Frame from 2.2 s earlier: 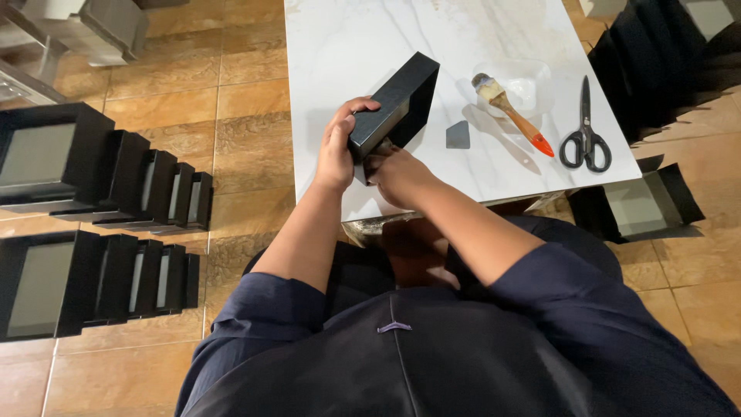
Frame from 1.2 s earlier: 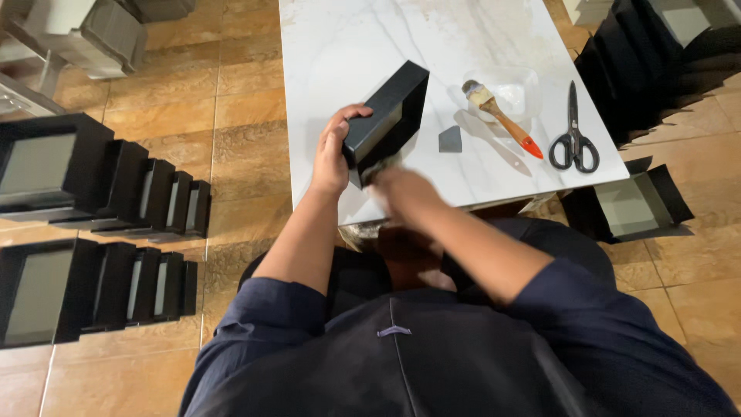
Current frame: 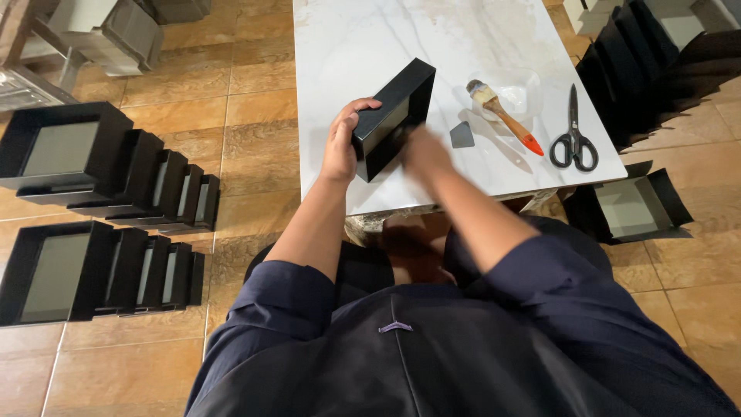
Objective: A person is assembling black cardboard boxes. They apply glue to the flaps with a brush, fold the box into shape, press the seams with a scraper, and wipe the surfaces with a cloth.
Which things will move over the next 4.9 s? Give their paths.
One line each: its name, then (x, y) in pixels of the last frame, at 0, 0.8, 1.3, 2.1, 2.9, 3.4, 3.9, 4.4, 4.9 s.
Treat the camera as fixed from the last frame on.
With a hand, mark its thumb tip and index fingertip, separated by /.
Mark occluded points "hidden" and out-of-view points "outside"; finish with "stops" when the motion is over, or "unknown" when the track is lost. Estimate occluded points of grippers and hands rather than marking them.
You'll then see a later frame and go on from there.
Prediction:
small grey scraper: (462, 136) (419, 155) (392, 143) (411, 121) (400, 124) (414, 101) (416, 114) (418, 129) (383, 151)
right hand: (403, 152)/(405, 144) (415, 197)/(416, 169) (397, 165)/(401, 163) (416, 147)/(420, 146) (403, 144)/(411, 142) (420, 109)/(424, 110) (416, 138)/(418, 124) (421, 150)/(422, 142) (399, 163)/(399, 164)

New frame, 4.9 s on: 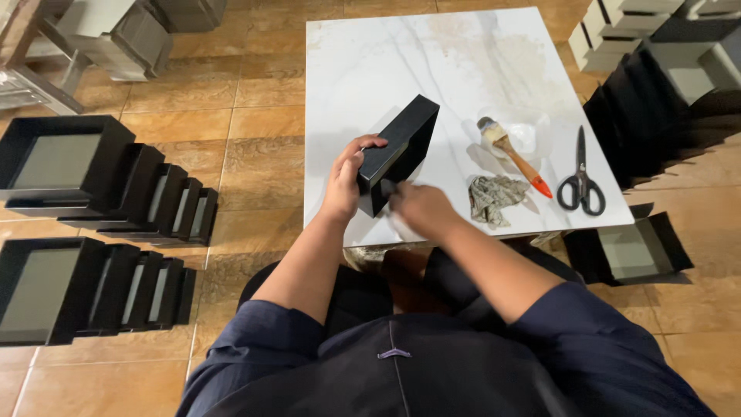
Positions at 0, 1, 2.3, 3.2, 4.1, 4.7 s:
black cardboard box: (397, 153) (399, 157) (377, 163) (380, 161) (402, 153) (402, 154)
small grey scraper: (389, 189) hidden (372, 203) hidden (378, 201) hidden
left hand: (359, 154)/(383, 142) (358, 162)/(381, 151) (324, 202)/(350, 187) (332, 195)/(357, 178) (360, 162)/(382, 148) (366, 159)/(389, 147)
right hand: (404, 199)/(404, 198) (405, 188)/(405, 190) (376, 217)/(382, 222) (389, 198)/(393, 203) (386, 208)/(389, 205) (408, 186)/(410, 180)

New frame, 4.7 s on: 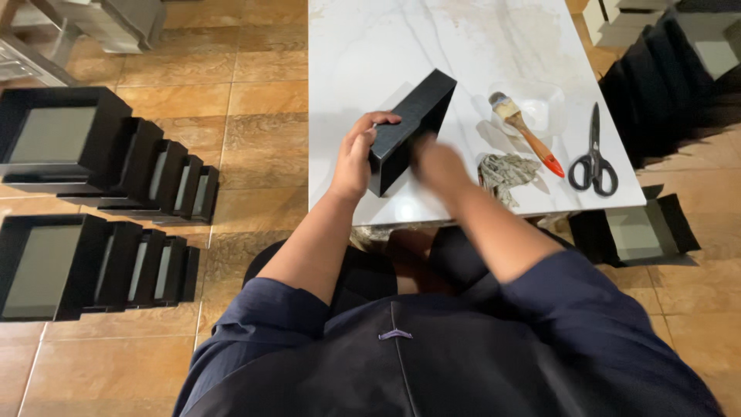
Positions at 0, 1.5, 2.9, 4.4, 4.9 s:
small grey scraper: hidden hidden (405, 176) hidden (466, 170)
right hand: (413, 163)/(415, 157) (424, 145)/(423, 136) (405, 177)/(401, 171) (401, 184)/(406, 186) (485, 181)/(489, 160)

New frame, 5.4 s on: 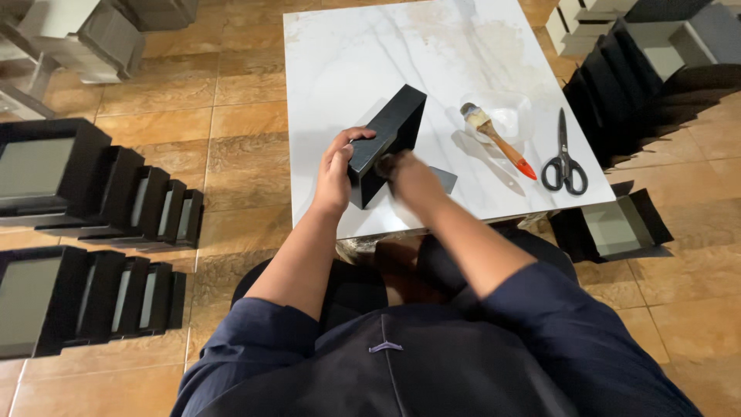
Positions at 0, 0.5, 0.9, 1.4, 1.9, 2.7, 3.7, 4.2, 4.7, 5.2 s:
black cardboard box: (386, 141) (390, 146) (391, 144) (390, 148) (389, 145) (354, 183) (352, 176) (356, 173) stops
crumpled grey cloth: (388, 166) (382, 176) (377, 185) (384, 194) (399, 149) (431, 184) (384, 195) (365, 212) (342, 208) (395, 216)
left hand: (352, 150)/(374, 137) (354, 151)/(376, 136) (353, 151)/(376, 138) (353, 153)/(375, 139) (353, 151)/(375, 136) (312, 212)/(313, 190) (364, 232)/(360, 209) (335, 205)/(333, 204) (342, 199)/(333, 196) (359, 204)/(341, 205)
right hand: (394, 180)/(395, 179) (403, 164)/(407, 162) (375, 194)/(373, 192) (387, 212)/(382, 202) (393, 170)/(402, 152) (434, 189)/(433, 173) (397, 193)/(387, 196) (366, 233)/(366, 220) (351, 218)/(341, 220) (405, 213)/(394, 213)

